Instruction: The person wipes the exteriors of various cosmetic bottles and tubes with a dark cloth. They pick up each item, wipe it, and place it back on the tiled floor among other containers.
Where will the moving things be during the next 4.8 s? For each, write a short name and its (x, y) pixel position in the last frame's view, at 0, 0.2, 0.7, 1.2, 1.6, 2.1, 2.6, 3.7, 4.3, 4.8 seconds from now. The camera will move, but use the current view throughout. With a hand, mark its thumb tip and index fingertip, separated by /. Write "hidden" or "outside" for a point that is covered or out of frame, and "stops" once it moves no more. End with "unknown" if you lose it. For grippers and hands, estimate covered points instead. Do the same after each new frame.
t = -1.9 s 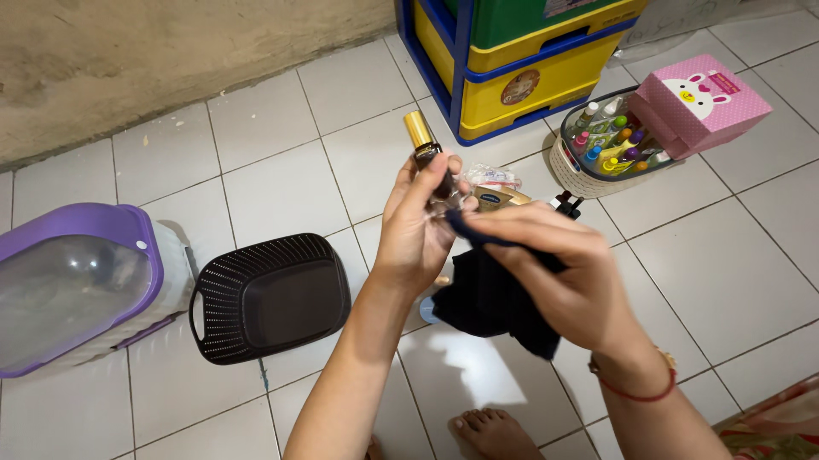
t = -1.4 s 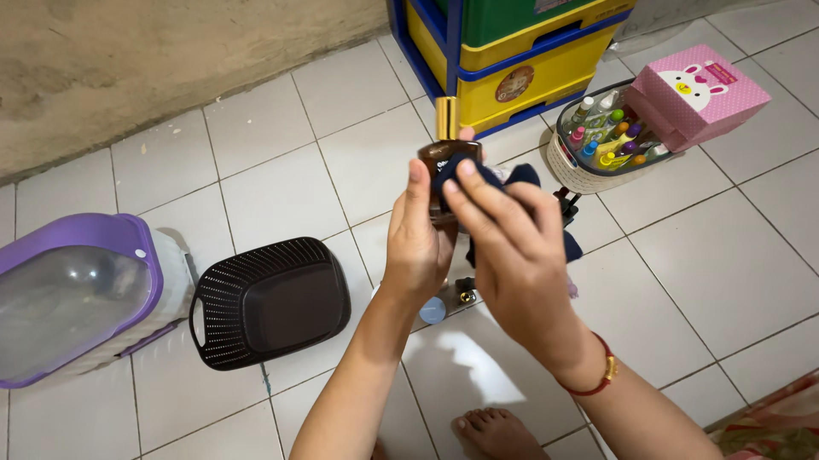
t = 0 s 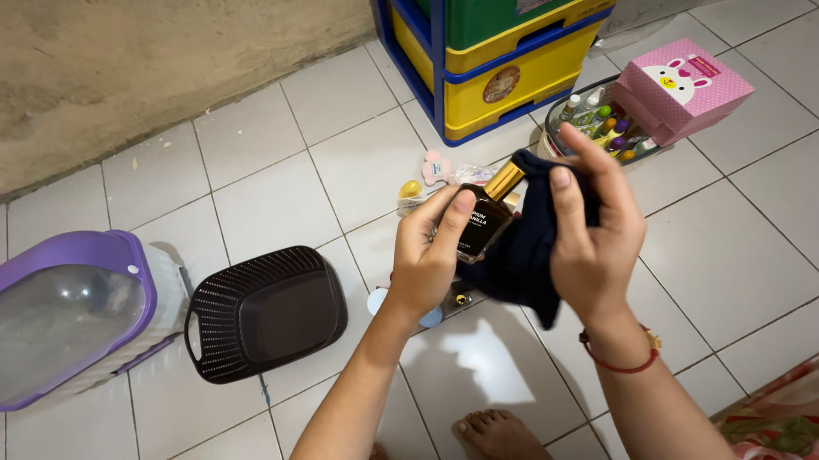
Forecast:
dark navy cloth: (527, 249) (522, 274) (519, 282) (468, 189) (479, 262) (472, 222) (483, 246) (576, 224) (608, 209) (610, 208)
square perfume bottle with gold cap: (481, 217) (481, 224) (474, 222) (452, 180) (428, 182) (401, 157) (443, 172) (441, 238) (450, 259) (449, 259)
left hand: (468, 192)/(491, 202) (468, 201)/(495, 205) (489, 211)/(481, 207) (425, 186)/(449, 157) (390, 176)/(445, 162) (405, 160)/(417, 140) (465, 182)/(435, 153) (446, 252)/(444, 236) (437, 268)/(441, 267) (440, 264)/(454, 251)
right hand: (561, 176)/(563, 140) (521, 187)/(517, 163) (514, 194)/(501, 180) (483, 218)/(472, 175) (506, 199)/(507, 168) (478, 200)/(476, 180) (495, 193)/(485, 182) (616, 182)/(608, 171) (654, 170)/(649, 151) (658, 168)/(655, 147)

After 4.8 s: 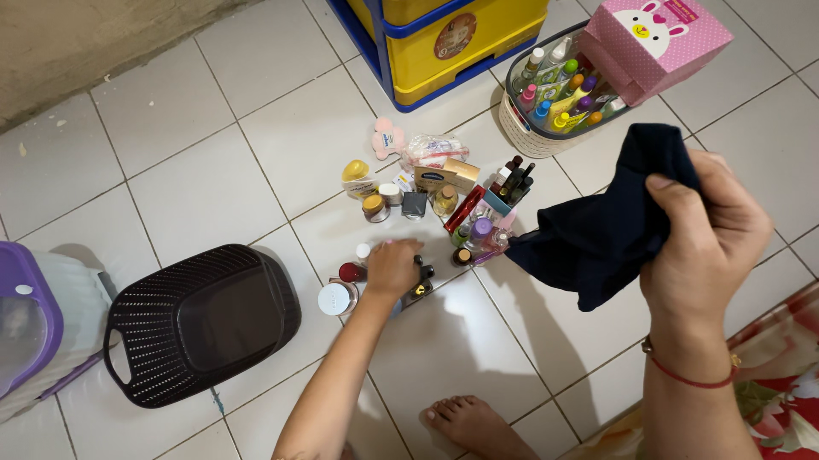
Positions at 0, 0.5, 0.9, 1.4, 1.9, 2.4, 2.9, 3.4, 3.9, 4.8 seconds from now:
dark navy cloth: (601, 230) (601, 233) (577, 239) (458, 259) (483, 260) (462, 259) (452, 262) (434, 244) (439, 259) (431, 312)
round amber bottle with tan cap: (462, 257) (466, 259) (452, 238) (416, 213) (406, 203) (434, 202) (405, 207) (425, 218) (417, 242) (414, 255)
left hand: (408, 262)/(422, 247) (460, 258)/(464, 253) (446, 229)/(445, 217) (394, 186)/(348, 145) (433, 228)/(390, 172) (432, 219)/(427, 184) (363, 198)/(407, 177) (403, 213)/(423, 203) (390, 217)/(434, 219) (346, 236)/(363, 213)
right hand: (662, 184)/(659, 157) (655, 192)/(652, 165) (610, 194)/(621, 156) (435, 276)/(447, 203) (491, 232)/(485, 172) (473, 242)/(471, 210) (478, 228)/(447, 196) (452, 249)/(429, 227) (470, 252)/(440, 227) (446, 276)/(435, 234)

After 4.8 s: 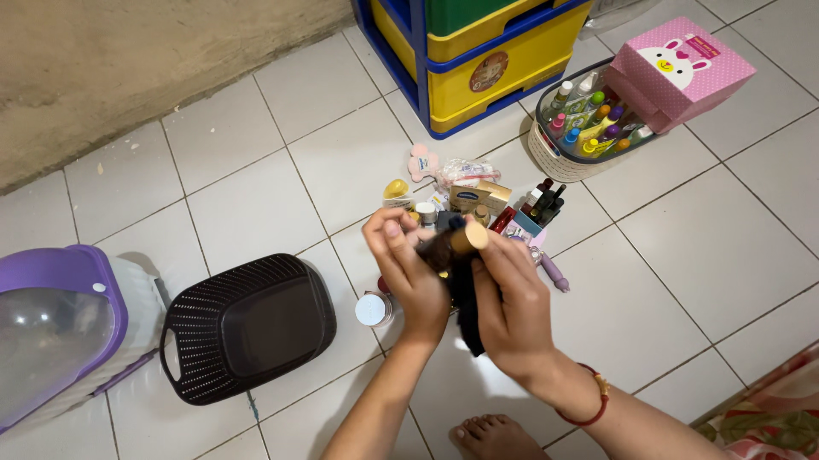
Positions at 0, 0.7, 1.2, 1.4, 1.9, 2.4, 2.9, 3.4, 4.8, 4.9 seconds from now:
dark navy cloth: (465, 294) (473, 265) (491, 277) (475, 312) (501, 273) (503, 240) (471, 282) (472, 311) (533, 259) (549, 255)
round amber bottle with tan cap: (448, 247) (445, 218) (432, 208) (451, 223) (421, 194) (448, 200) (457, 198) (431, 211) (414, 212) (425, 213)
left hand: (389, 226)/(403, 209) (406, 209)/(467, 202) (423, 231)/(424, 170) (469, 252)/(447, 189) (419, 210)/(405, 159) (436, 211)/(439, 169) (447, 210)/(446, 164) (394, 205)/(437, 170) (430, 210)/(405, 194) (439, 212)/(420, 197)
right hand: (478, 263)/(469, 223) (488, 258)/(462, 234) (510, 225)/(496, 188) (494, 248)/(466, 218) (534, 227)/(522, 194) (524, 213)/(517, 166) (499, 241)/(491, 206) (469, 250)/(449, 230) (567, 216)/(540, 192) (581, 210)/(558, 186)

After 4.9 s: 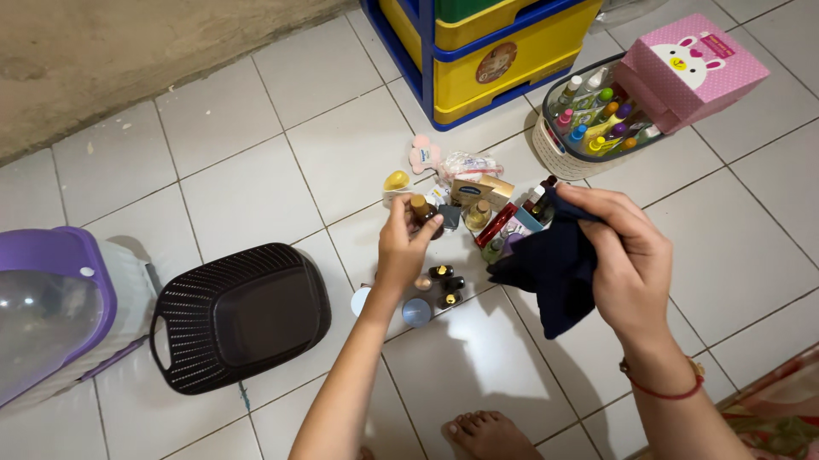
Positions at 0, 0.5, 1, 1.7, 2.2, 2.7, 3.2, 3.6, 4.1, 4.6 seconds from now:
dark navy cloth: (553, 268) (585, 253) (587, 249) (587, 245) (559, 233) (536, 230) (481, 237) (510, 226) (483, 237) (462, 244)
round amber bottle with tan cap: (426, 216) (435, 246) (432, 250) (427, 257) (427, 257) hidden hidden hidden hidden hidden
maroon lotion bottle with gold cap: hidden (409, 216) (409, 216) (409, 216) (402, 216) (437, 222) (443, 217) (428, 213) (428, 209) (425, 206)
left hand: (440, 216)/(422, 199) (441, 253)/(434, 239) (421, 257)/(426, 250) (420, 231)/(402, 223) (407, 218)/(389, 210) (434, 206)/(451, 171) (458, 224)/(447, 196) (418, 185)/(418, 169) (405, 176)/(438, 174) (398, 176)/(441, 171)
right hand: (588, 224)/(566, 198) (626, 218)/(607, 193) (628, 214)/(612, 189) (628, 209)/(624, 182) (581, 220)/(591, 199) (547, 202)/(541, 183) (491, 219)/(475, 191) (497, 255)/(463, 234) (452, 266)/(430, 239) (445, 276)/(426, 251)

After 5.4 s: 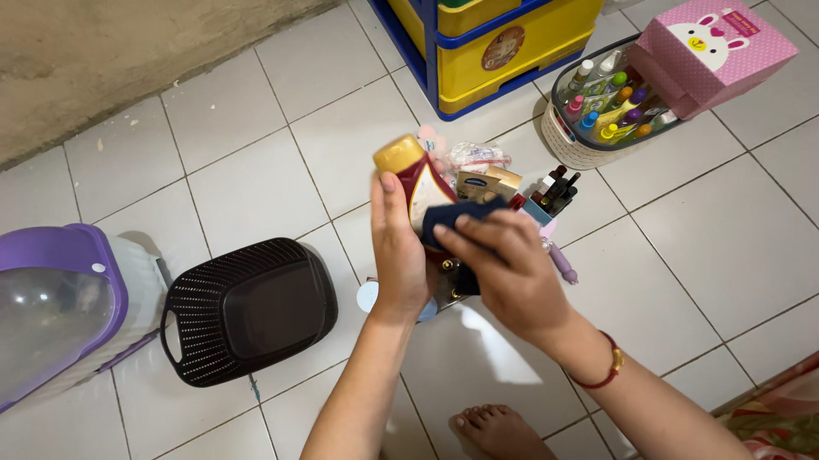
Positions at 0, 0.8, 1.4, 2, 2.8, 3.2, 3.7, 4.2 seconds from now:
dark navy cloth: (458, 220) (465, 255) (516, 204) (462, 315) (523, 241) (504, 243) (475, 230) (471, 217)
maroon lotion bottle with gold cap: (421, 194) (423, 209) (446, 187) (421, 191) (431, 195) (427, 191) (445, 187) (476, 192)
left hand: (379, 172)/(412, 145) (380, 179)/(376, 150) (413, 190)/(435, 142) (363, 185)/(419, 139) (395, 194)/(415, 139) (412, 194)/(411, 139) (436, 192)/(426, 152) (452, 214)/(450, 166)
right hand: (476, 257)/(445, 235) (484, 254)/(474, 236) (474, 247)/(451, 225) (477, 269)/(476, 247) (549, 214)/(556, 203) (519, 212)/(524, 193) (501, 237)/(482, 215) (482, 240)/(470, 217)

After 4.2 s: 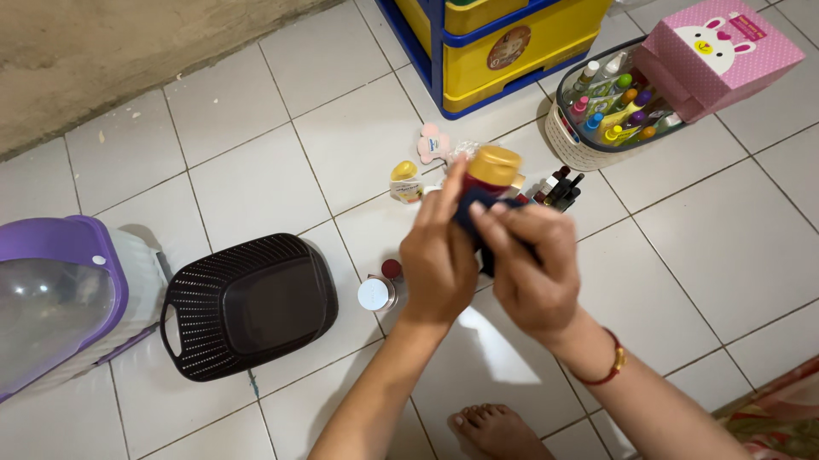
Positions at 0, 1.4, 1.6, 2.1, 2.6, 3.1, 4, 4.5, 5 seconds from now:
dark navy cloth: (479, 215) (575, 217) (576, 215) (573, 216) (582, 210) (611, 214) (471, 228) (507, 215) (482, 222)
maroon lotion bottle with gold cap: (486, 189) (368, 214) (369, 224) (372, 231) stops
white lotion bottle with yellow cap: (406, 180) (406, 180) (406, 180) (406, 180) (406, 180) (373, 152) (454, 200) (462, 212) (459, 217)
left hand: (459, 211)/(458, 162) (374, 220)/(360, 206) (372, 232)/(364, 219) (381, 239)/(367, 220) (400, 200)/(361, 151) (369, 152)/(355, 146) (411, 176)/(441, 180) (428, 180)/(455, 187) (425, 173)/(460, 173)
right hand: (489, 238)/(479, 214) (601, 184)/(605, 164) (603, 182)/(609, 162) (595, 184)/(600, 166) (630, 180)/(631, 162) (683, 164)/(677, 146) (485, 242)/(456, 218) (527, 206)/(506, 178) (500, 214)/(485, 183)

